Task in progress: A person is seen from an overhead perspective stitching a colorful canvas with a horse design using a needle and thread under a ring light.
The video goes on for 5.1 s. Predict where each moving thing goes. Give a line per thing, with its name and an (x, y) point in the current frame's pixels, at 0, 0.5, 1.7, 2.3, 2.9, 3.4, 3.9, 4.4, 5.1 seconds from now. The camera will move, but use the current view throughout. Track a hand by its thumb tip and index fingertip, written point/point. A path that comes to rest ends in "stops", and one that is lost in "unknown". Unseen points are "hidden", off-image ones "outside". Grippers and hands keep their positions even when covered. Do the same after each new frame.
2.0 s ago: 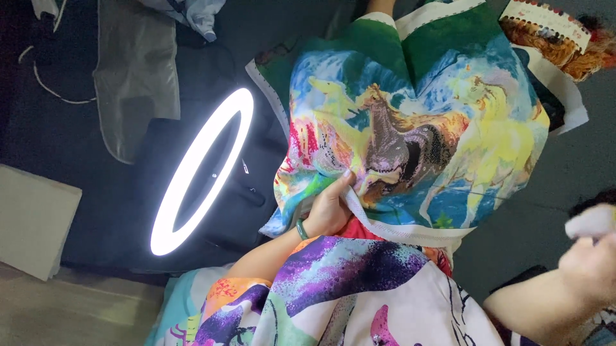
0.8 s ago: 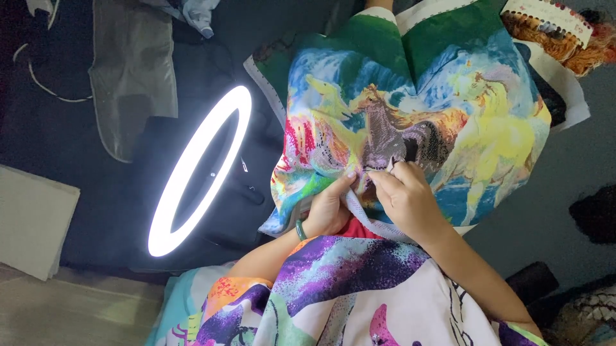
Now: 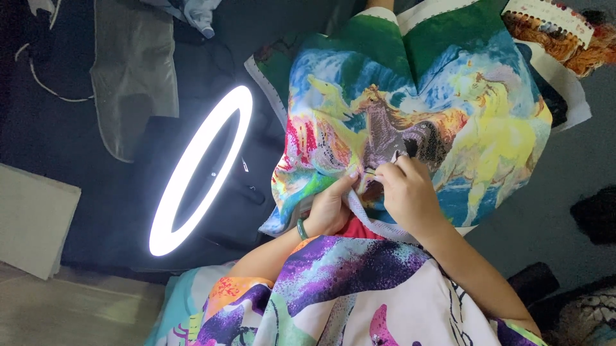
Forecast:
left hand: (359, 177)/(355, 168) (358, 178)/(353, 170) (370, 169)/(362, 156) (371, 182)/(362, 171) (381, 181)/(373, 171) (364, 178)/(365, 170) (355, 178)/(360, 172) (359, 179)/(354, 169) (362, 179)/(357, 166)
right hand: (378, 174)/(380, 173) (373, 173)/(378, 176) (379, 162)/(377, 153) (362, 193)/(396, 183) (367, 178)/(361, 172) (379, 187)/(376, 197) outside/(593, 257) (387, 183)/(380, 187) (375, 180)/(374, 178)

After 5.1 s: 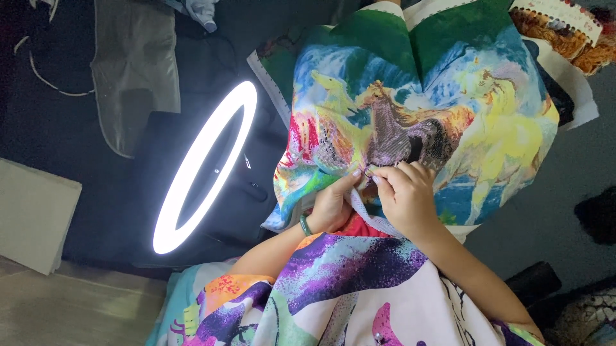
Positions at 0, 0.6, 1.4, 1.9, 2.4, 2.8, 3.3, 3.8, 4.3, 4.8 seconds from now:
right hand: (378, 177)/(377, 175) (379, 178)/(377, 176) (369, 180)/(370, 181) (373, 179)/(372, 181) (375, 179)/(374, 181) (376, 171)/(372, 156) (395, 175)/(390, 180) outside/(594, 235) (388, 176)/(380, 174) (383, 172)/(375, 171)

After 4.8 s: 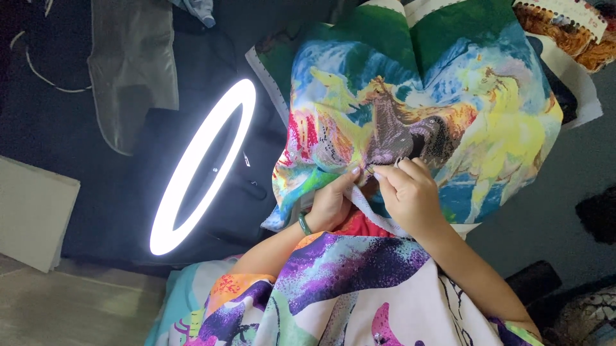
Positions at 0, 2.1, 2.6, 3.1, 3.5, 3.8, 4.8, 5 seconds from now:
left hand: (363, 172)/(359, 161) (352, 166)/(361, 158) (362, 173)/(360, 163) stops
right hand: (383, 171)/(375, 171) (567, 214)/(579, 237) (385, 176)/(385, 176) (377, 177)/(376, 175) (378, 177)/(375, 173) (378, 177)/(375, 174) (376, 171)/(379, 178) (380, 172)/(388, 177)

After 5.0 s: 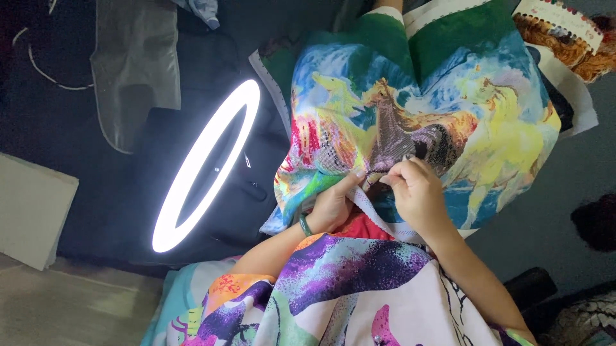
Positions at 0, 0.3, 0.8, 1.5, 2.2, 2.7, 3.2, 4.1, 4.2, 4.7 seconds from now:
left hand: (368, 172)/(366, 162) (371, 177)/(370, 169) (386, 168)/(369, 162) (383, 177)/(374, 166) (354, 173)/(362, 167) (360, 175)/(362, 167) (364, 172)/(368, 168) stops
right hand: (382, 173)/(391, 178) (370, 175)/(377, 167) (373, 181)/(367, 188) (361, 178)/(362, 183) (531, 225)/(527, 222) (389, 183)/(379, 177) (388, 181)/(379, 176) (379, 169)/(378, 172) stops

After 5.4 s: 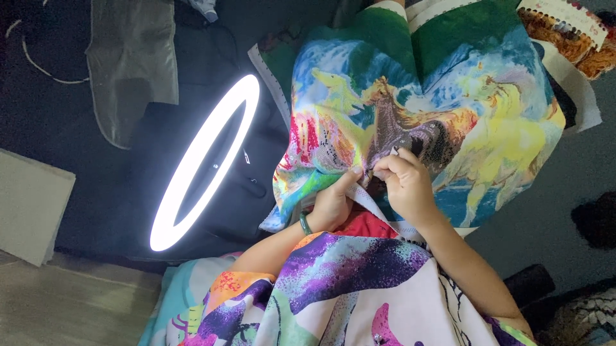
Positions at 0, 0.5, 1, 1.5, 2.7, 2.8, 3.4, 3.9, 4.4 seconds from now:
left hand: (363, 172)/(358, 163) (365, 173)/(362, 158) (369, 174)/(368, 159) (371, 177)/(370, 167) (373, 169)/(368, 153) (371, 168)/(366, 153) (373, 171)/(368, 157) (370, 171)/(367, 156) (362, 170)/(356, 160)
right hand: (375, 168)/(376, 172) (364, 170)/(363, 158) (390, 180)/(390, 180) (352, 180)/(348, 183) (386, 173)/(376, 167) (387, 173)/(377, 167) (386, 175)/(377, 169) (385, 176)/(376, 170) (384, 169)/(379, 168)

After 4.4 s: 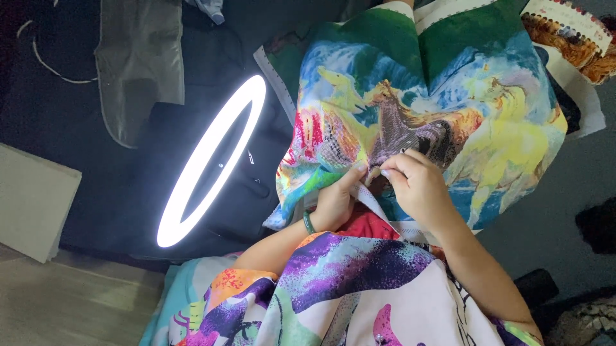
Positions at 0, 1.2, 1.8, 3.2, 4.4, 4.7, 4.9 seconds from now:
left hand: (365, 171)/(360, 162) (358, 198)/(363, 199) (367, 176)/(371, 160) (375, 171)/(370, 160) (365, 173)/(356, 164) (367, 173)/(358, 164) (371, 167)/(359, 155)
right hand: (388, 170)/(383, 169) (348, 181)/(345, 183) (563, 186)/(561, 184) (387, 170)/(381, 171) (379, 171)/(381, 172) stops

